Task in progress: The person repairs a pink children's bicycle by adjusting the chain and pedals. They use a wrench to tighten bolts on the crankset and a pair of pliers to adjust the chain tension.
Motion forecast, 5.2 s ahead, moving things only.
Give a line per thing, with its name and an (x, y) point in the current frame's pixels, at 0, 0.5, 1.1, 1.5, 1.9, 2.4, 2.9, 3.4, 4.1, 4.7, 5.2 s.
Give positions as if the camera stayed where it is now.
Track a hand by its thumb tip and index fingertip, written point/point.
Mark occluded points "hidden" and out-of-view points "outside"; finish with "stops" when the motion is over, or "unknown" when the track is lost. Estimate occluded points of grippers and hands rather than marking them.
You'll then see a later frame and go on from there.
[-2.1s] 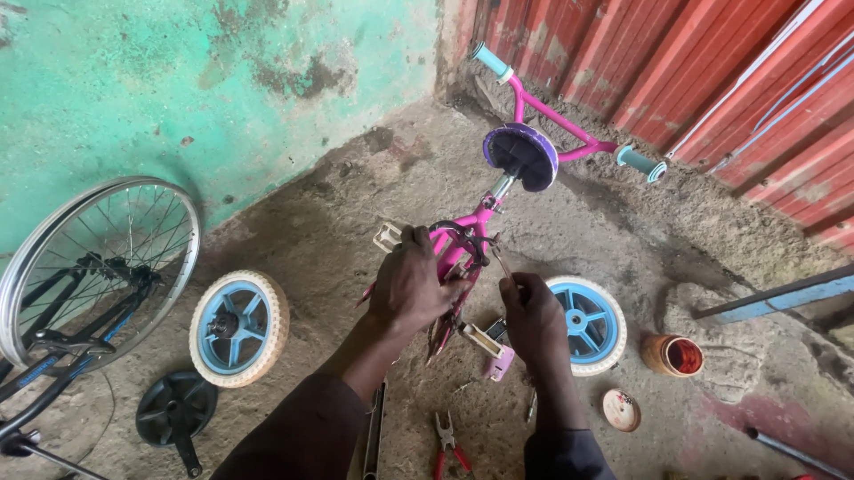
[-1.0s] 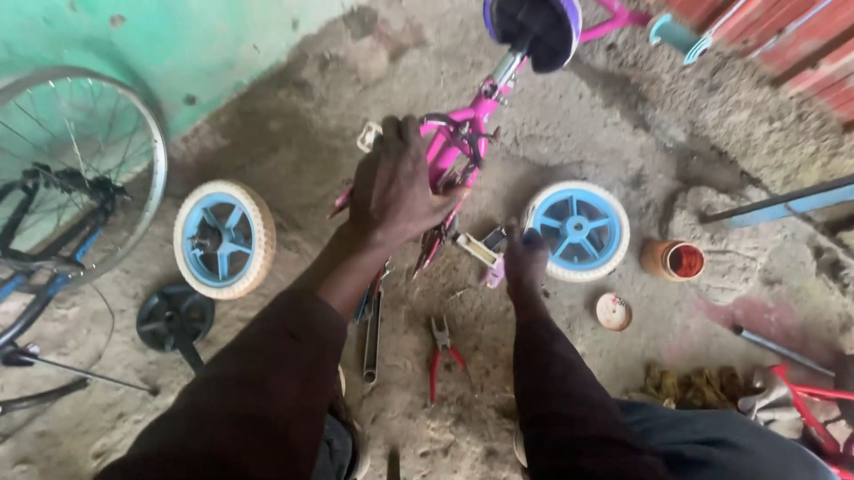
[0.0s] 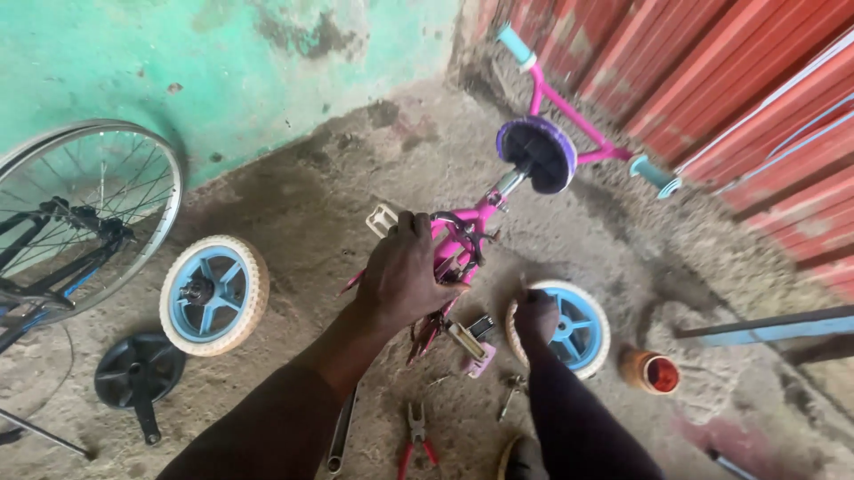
pink children's bicycle: (480, 216) (514, 228) (541, 227) (540, 227) (527, 238) (510, 239) (513, 258) (541, 261) (535, 251) (525, 232) (523, 230)
silver wrench: (524, 291) (598, 232) (642, 218) (678, 211) (610, 226) (615, 234) (601, 243) (636, 246) (615, 242) (590, 231) (584, 227)
left hand: (464, 291)/(424, 228) (475, 296)/(450, 239) (511, 293)/(474, 238) (494, 298)/(458, 242) (467, 332)/(428, 274) (442, 314)/(436, 308) (456, 333)/(448, 327) (482, 334)/(472, 324) (434, 341)/(447, 328) (445, 301)/(441, 298) (446, 305)/(437, 300)
right hand: (521, 291)/(521, 299) (572, 245)/(570, 249) (625, 232)/(613, 238) (651, 225)/(633, 228) (610, 197)/(585, 206) (616, 202)/(594, 202) (611, 201)/(591, 207) (641, 201)/(629, 212) (626, 201)/(618, 203) (569, 230)/(555, 219) (554, 229)/(547, 216)

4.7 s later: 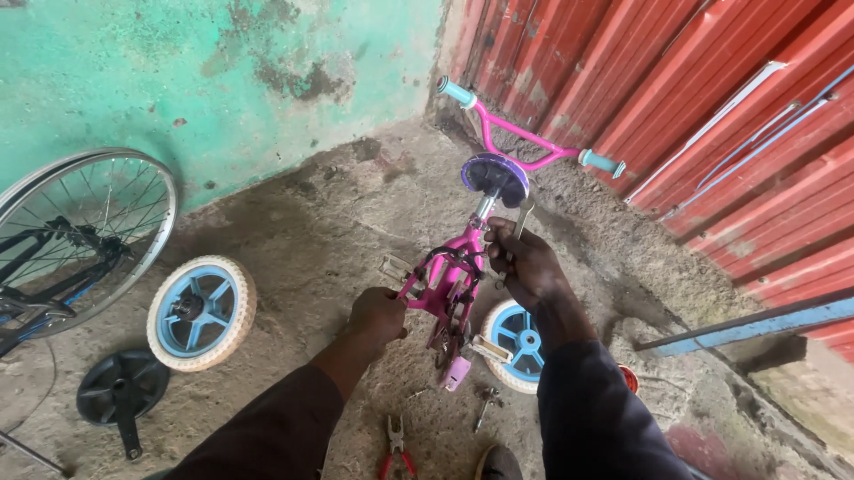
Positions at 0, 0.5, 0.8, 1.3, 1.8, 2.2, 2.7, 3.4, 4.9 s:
silver wrench: (518, 232) (512, 227) (508, 232) (477, 236) (471, 242) (473, 242) (472, 242) (501, 219) (510, 218)
right hand: (502, 231)/(491, 223) (490, 229)/(484, 219) (485, 239)/(482, 235) (473, 254)/(468, 244) (468, 253)/(463, 246) (465, 254)/(464, 251) (463, 251)/(467, 251) (491, 217)/(478, 215) (484, 223)/(476, 206)

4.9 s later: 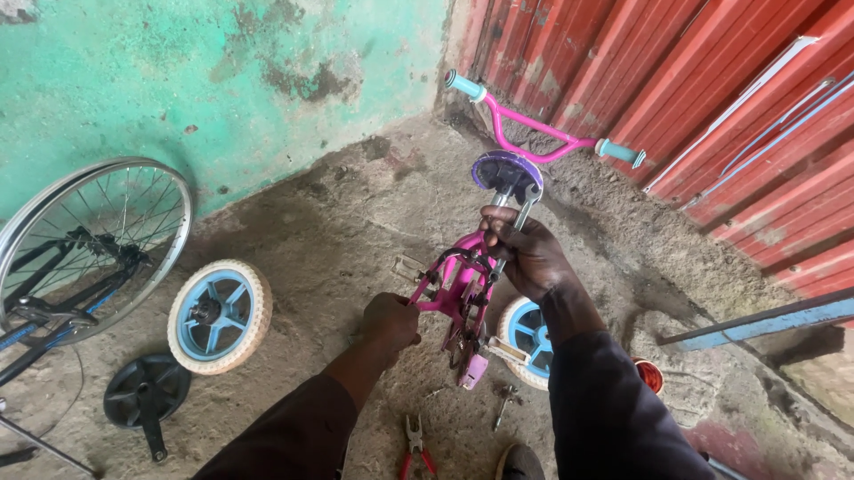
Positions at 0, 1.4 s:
silver wrench: (519, 221) (480, 244)
right hand: (493, 227)/(484, 209) (477, 261)/(474, 253)

